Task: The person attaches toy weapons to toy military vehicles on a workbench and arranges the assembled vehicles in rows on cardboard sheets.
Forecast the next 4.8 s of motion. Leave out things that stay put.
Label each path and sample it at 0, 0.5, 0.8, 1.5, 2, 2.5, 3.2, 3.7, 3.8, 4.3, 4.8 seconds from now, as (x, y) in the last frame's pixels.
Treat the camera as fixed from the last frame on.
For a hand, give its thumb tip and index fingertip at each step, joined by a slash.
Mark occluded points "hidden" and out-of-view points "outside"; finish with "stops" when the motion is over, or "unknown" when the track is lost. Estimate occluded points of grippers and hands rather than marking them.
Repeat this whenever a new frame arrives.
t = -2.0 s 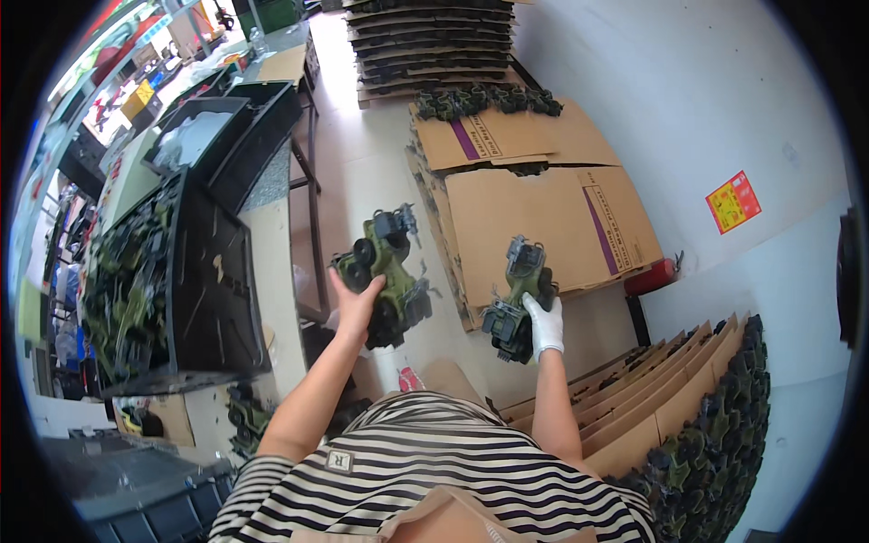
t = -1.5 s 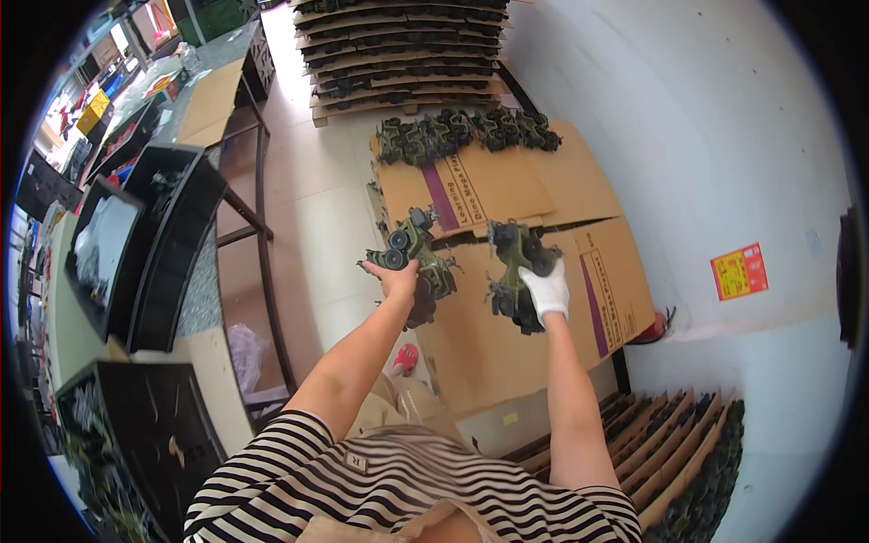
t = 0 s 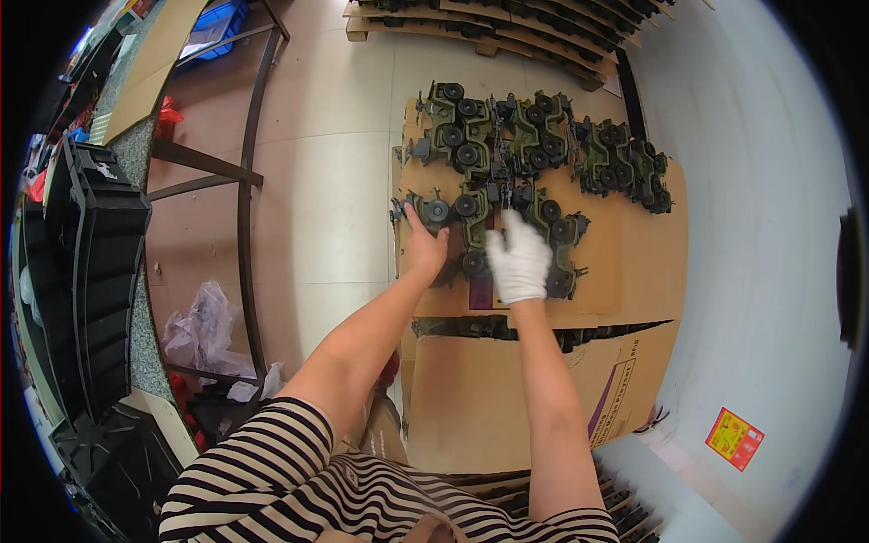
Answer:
pair of green toy military vehicles: (454, 228) (456, 216) (466, 234) hidden hidden hidden hidden (470, 238) stops
pair of green toy military vehicles: hidden hidden hidden outside outside outside outside outside outside outside (500, 133)
pair of green toy military vehicles: hidden hidden hidden outside outside outside outside outside outside (537, 445) (618, 327)
left hand: (446, 236)/(402, 207) (449, 222)/(417, 184) (454, 221)/(418, 180) (288, 474)/(284, 465) outside outside outside outside outside outside (414, 135)/(452, 77)
right hand: (492, 240)/(508, 222) (468, 261)/(475, 232) (480, 301)/(502, 276) (411, 423)/(405, 405) outside outside outside outside outside (544, 483)/(583, 451) (635, 348)/(663, 323)

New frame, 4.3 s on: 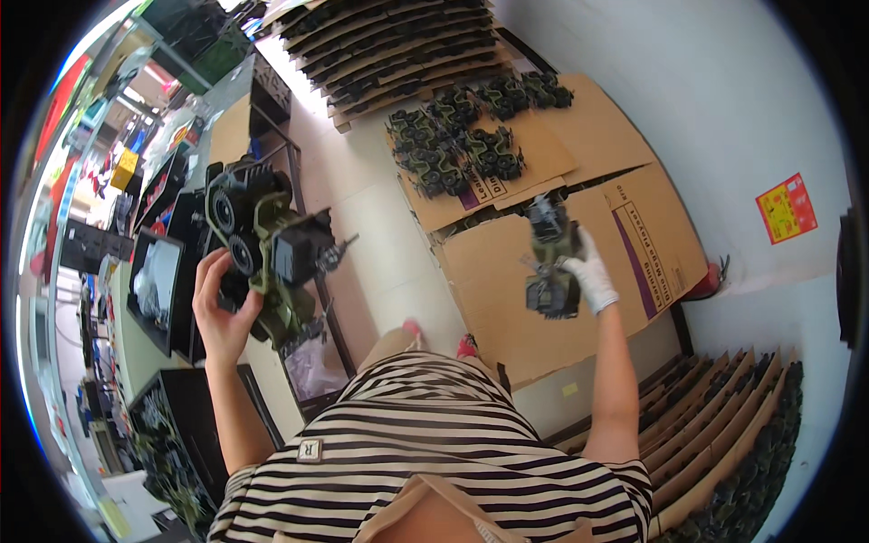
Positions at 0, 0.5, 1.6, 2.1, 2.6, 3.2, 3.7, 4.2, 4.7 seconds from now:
pair of green toy military vehicles: (269, 255) (383, 91) (601, 110) (581, 131) (591, 126) hidden hidden hidden hidden
pair of green toy military vehicles: (553, 258) (561, 162) (537, 146) (537, 146) (537, 146) hidden hidden hidden hidden
left hand: (251, 291)/(231, 257) (357, 104)/(360, 86) (589, 103)/(602, 100) (570, 118)/(584, 124) (564, 127)/(583, 126) (534, 320)/(550, 329) outside outside outside
right hand: (560, 260)/(579, 228) (564, 151)/(577, 132) (440, 308)/(459, 313) (407, 338)/(422, 350) (384, 387)/(390, 398) (469, 505)/(472, 505) (312, 539)/(294, 533) outside outside

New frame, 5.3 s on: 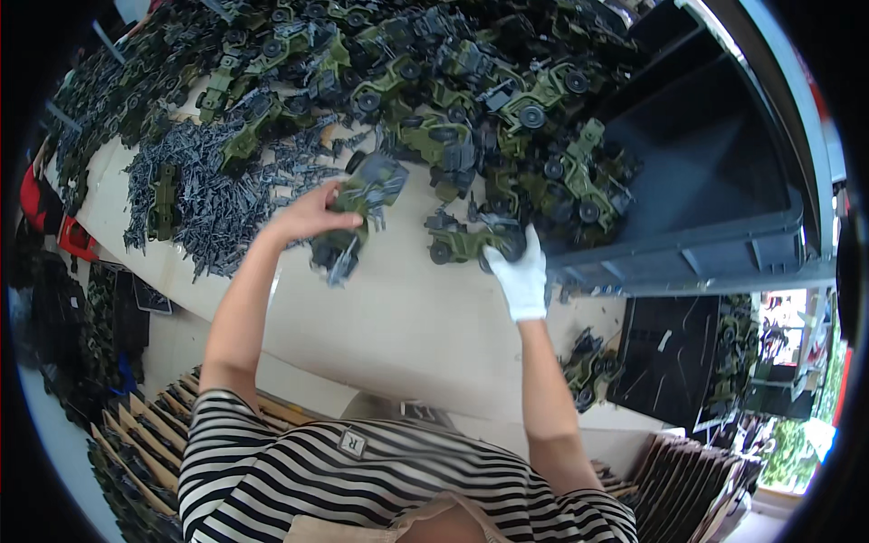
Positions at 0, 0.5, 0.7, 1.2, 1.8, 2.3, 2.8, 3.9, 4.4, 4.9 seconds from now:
green toy military vehicle: (356, 214) (378, 337) (394, 349) (505, 349) (505, 366) stops
green toy military vehicle: (475, 239) (456, 328) (464, 334) (528, 358) (534, 358) stops
green toy military vehicle: (437, 143) (437, 143) (437, 143) (437, 143) (400, 252) (365, 299) (445, 251) stops
green toy military vehicle: hidden hidden hidden (422, 177) (420, 174) (429, 250) (481, 238) stops
green toy military vehicle: hidden hidden hidden hidden hidden (473, 190) (473, 190) (411, 285) (393, 314) (395, 311)
green toy military vehicle: hidden hidden hidden hidden hidden hidden (394, 90) (277, 220) (343, 310) (362, 305)
left hand: (359, 223)/(352, 196) (389, 339)/(370, 327) (405, 344)/(393, 338) (508, 350)/(491, 348) (389, 282)/(399, 228) (353, 288)/(366, 271) (396, 252)/(402, 194) (259, 251)/(262, 232) (342, 340)/(324, 317) (372, 325)/(346, 307)
right hand: (490, 251)/(533, 229) (458, 353)/(491, 322) (472, 359)/(489, 336) (528, 395)/(539, 385) (427, 205)/(460, 164) (431, 270)/(444, 233) (466, 217)/(514, 189) (427, 324)/(434, 314) (408, 359)/(412, 344) (418, 363)/(440, 343)

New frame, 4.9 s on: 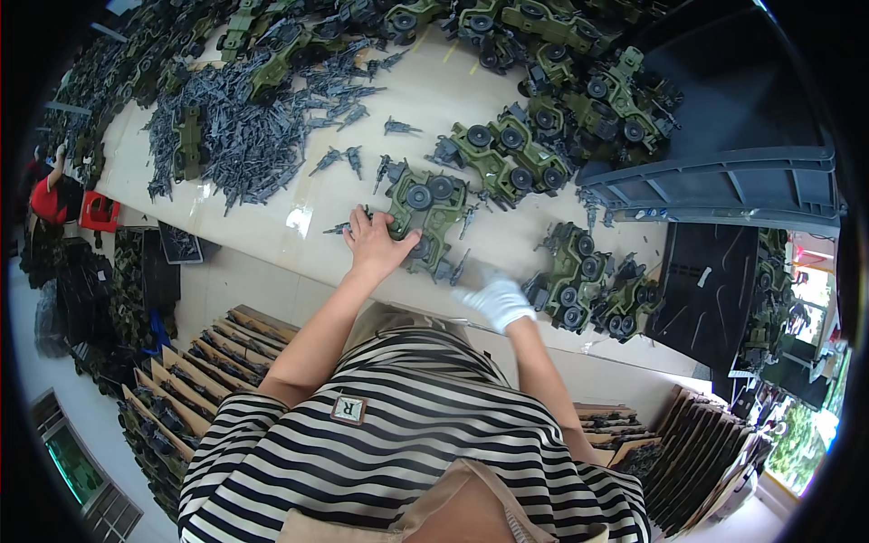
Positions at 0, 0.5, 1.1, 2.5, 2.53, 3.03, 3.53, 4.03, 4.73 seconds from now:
green toy military vehicle: (492, 163) (483, 159) (563, 247) (588, 492) (588, 493) (594, 481) (598, 483) (593, 488) (594, 478)
green toy military vehicle: (530, 149) (517, 145) (585, 273) (582, 502) (582, 502) (587, 490) (591, 493) (587, 496) (581, 486)
green toy military vehicle: (441, 224) (449, 214) (392, 198) (610, 474) (607, 472) (606, 465) (611, 465) (603, 467) (608, 460)
green toy military vehicle: (410, 210) (413, 204) (391, 172) (623, 472) (620, 470) (618, 459) stops
left hand: (418, 238)/(389, 221) (433, 228)/(401, 212) (386, 176)/(363, 152) (615, 464)/(615, 472) (612, 464)/(612, 471) (612, 458)/(609, 462) (622, 450)/(636, 439) (605, 458)/(621, 444) (611, 419)/(618, 408)
right hand: (465, 277)/(487, 259) (496, 157)/(527, 124) (598, 311)/(611, 252) (590, 502)/(580, 514) (591, 501)/(581, 513) (597, 489)/(590, 498) (593, 495)/(586, 505) (595, 493)/(591, 506) (567, 481)/(562, 490)

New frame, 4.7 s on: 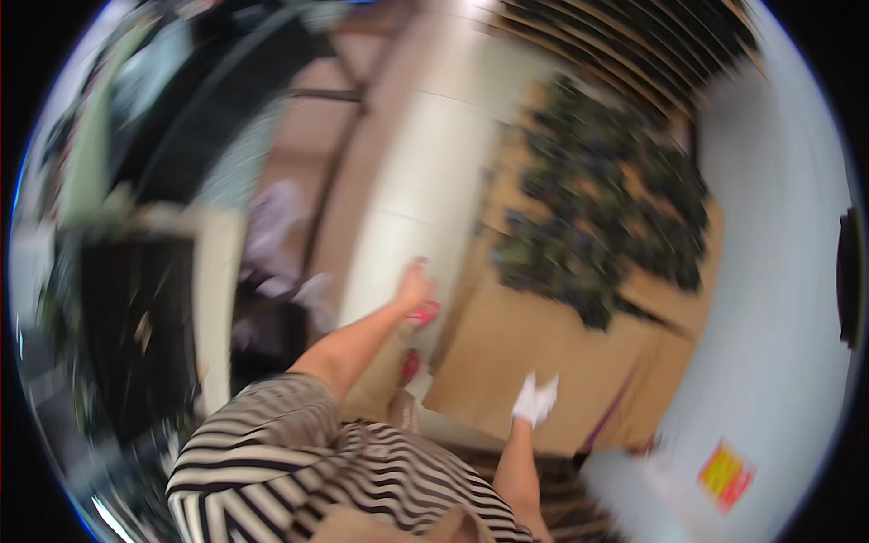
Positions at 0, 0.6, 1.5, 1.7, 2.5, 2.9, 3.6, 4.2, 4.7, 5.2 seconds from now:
pair of green toy military vehicles: (195, 415) (195, 415) (201, 400) (201, 418) (424, 448) (541, 499) (651, 429) (681, 332) stops
green toy military vehicle: (199, 467) (199, 467) (210, 452) (205, 489) (161, 449) (342, 354) (653, 364) (639, 306) (640, 294) (640, 294)
green toy military vehicle: (201, 449) (201, 449) (216, 437) (214, 484) (189, 434) (381, 356) (637, 376) (630, 324) (632, 315) (632, 315)
flattened cardboard sheet with purple stripe: (557, 367) (557, 367) (557, 367) (557, 367) (557, 367) (557, 367) (557, 367) (557, 367) (564, 372) (576, 382)
left hand: (434, 280)/(423, 258) (246, 420)/(242, 415) (216, 453)/(211, 455) (208, 496)/(206, 494) (176, 487)/(136, 445) (316, 419)/(336, 393) (660, 366)/(666, 375) (652, 318)/(661, 323) (500, 438)/(489, 443) (529, 432)/(511, 437)
right hand: (533, 376)/(558, 376) (304, 397)/(306, 384) (199, 410)/(183, 384) (200, 433)/(183, 407) (430, 483)/(463, 437) (543, 519)/(565, 514) (661, 441)/(679, 431) (688, 351)/(701, 343) (612, 460)/(596, 453) (604, 459)/(594, 452)

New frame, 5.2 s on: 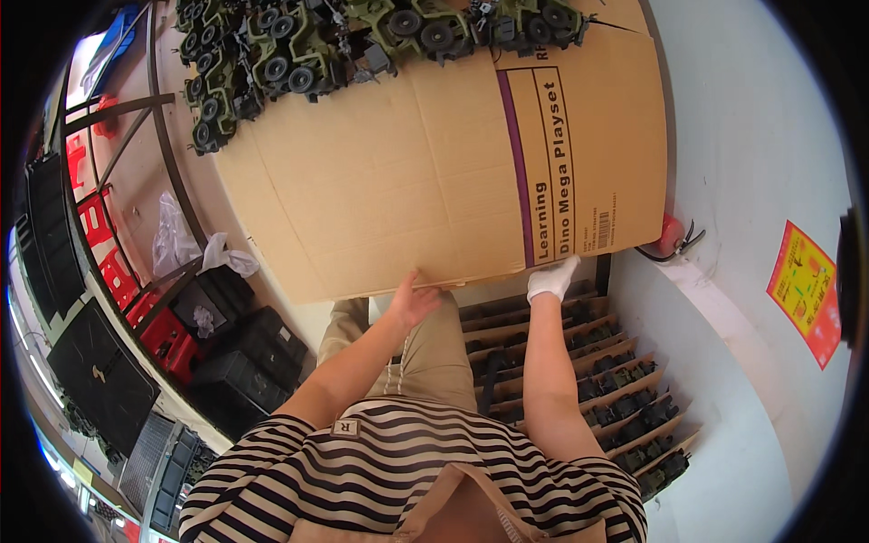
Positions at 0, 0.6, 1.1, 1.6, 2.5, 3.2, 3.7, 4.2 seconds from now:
flattened cardboard sheet with purple stripe: (441, 170) (403, 173) (251, 264) hidden hidden hidden hidden hidden
green toy military vehicle: hidden hidden hidden (314, 524) (314, 524) (322, 504) (297, 513) (253, 460)
green toy military vehicle: hidden hidden hidden hidden hidden (278, 498) (259, 499) (240, 464)
left hand: (414, 271)/(415, 284) (258, 332)/(269, 326) (242, 374)/(245, 371) (222, 494)/(224, 491) outside (318, 505)/(328, 507) (303, 512)/(295, 516) (248, 461)/(256, 456)
right hand: (574, 259)/(561, 253) (477, 276)/(467, 266) (247, 309)/(259, 298) (234, 339)/(239, 326) (237, 477)/(238, 469) (278, 498)/(277, 498) (261, 503)/(259, 495) (240, 471)/(242, 457)

